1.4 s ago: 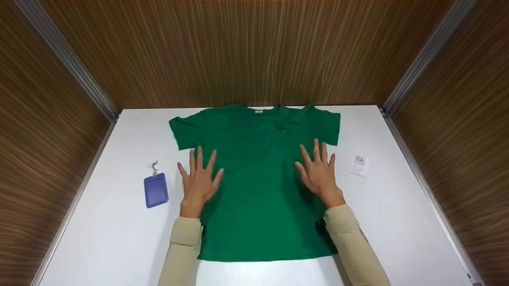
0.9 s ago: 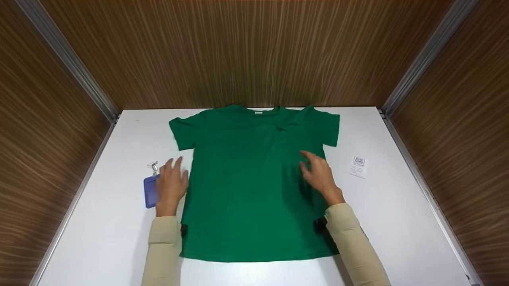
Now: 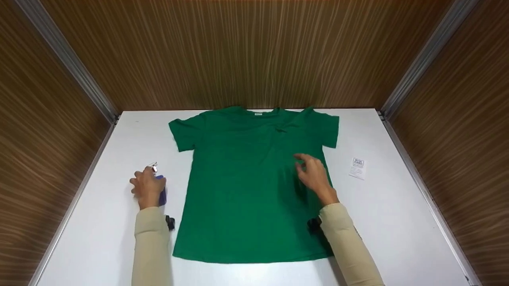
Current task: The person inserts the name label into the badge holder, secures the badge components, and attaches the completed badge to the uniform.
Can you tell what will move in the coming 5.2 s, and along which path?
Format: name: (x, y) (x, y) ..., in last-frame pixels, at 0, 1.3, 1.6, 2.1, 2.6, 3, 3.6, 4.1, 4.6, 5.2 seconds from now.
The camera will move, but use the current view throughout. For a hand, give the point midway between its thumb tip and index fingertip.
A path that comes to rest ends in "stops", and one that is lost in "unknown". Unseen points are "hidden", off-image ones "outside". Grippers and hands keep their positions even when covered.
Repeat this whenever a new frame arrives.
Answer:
blue plastic badge holder: (159, 191) (161, 187) (169, 185) (199, 178) (225, 179) (239, 181) (245, 183) stops
metal badge clip with clear strap: (154, 168) (165, 162) (175, 159) (208, 166) (235, 170) (250, 174) (256, 177) stops
left hand: (163, 174) (166, 168) (175, 165) (208, 168) (234, 172) (248, 175) (255, 178) stops
right hand: (299, 158) (300, 159) (297, 159) (289, 160) (280, 163) (273, 167) (269, 176) (269, 176) (271, 173) (268, 172)

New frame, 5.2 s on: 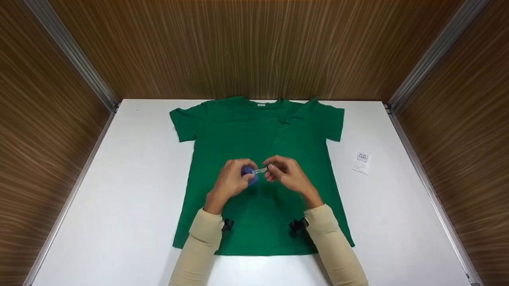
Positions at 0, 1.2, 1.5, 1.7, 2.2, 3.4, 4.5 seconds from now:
left hand: (260, 170) (262, 170) (262, 170) (263, 168) (268, 166) stops

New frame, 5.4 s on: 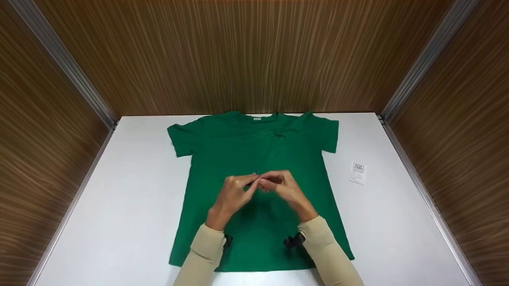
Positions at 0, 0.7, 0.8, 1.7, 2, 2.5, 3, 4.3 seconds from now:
right hand: (263, 179) (264, 177) (264, 177) (266, 176) (267, 175) (269, 174) (271, 174) (274, 175)

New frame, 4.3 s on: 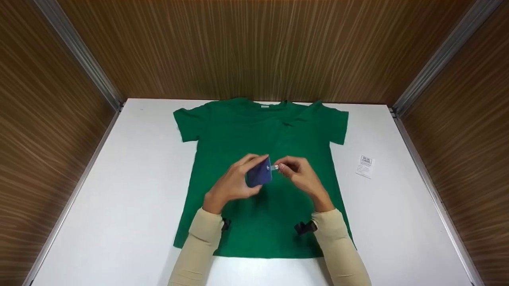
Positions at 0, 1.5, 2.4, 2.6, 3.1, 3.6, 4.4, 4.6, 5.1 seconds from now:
metal badge clip with clear strap: (274, 168) (300, 166) (317, 160) stops
right hand: (281, 164) (307, 163) (324, 156) (325, 156) (327, 154) (324, 156) (318, 153) (312, 154) (300, 162)

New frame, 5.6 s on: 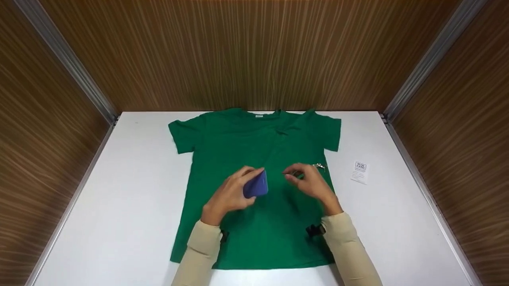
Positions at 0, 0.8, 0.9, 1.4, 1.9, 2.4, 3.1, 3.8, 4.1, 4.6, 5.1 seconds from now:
left hand: (265, 181) (267, 181) (267, 181) (268, 180) (268, 181) (269, 180) (256, 173) (258, 177) (258, 180) (259, 180) (259, 175)
right hand: (288, 173) (277, 177) (275, 178) (271, 180) (271, 175) (271, 178) (274, 178) (277, 181) (277, 184) (277, 183) (280, 180)

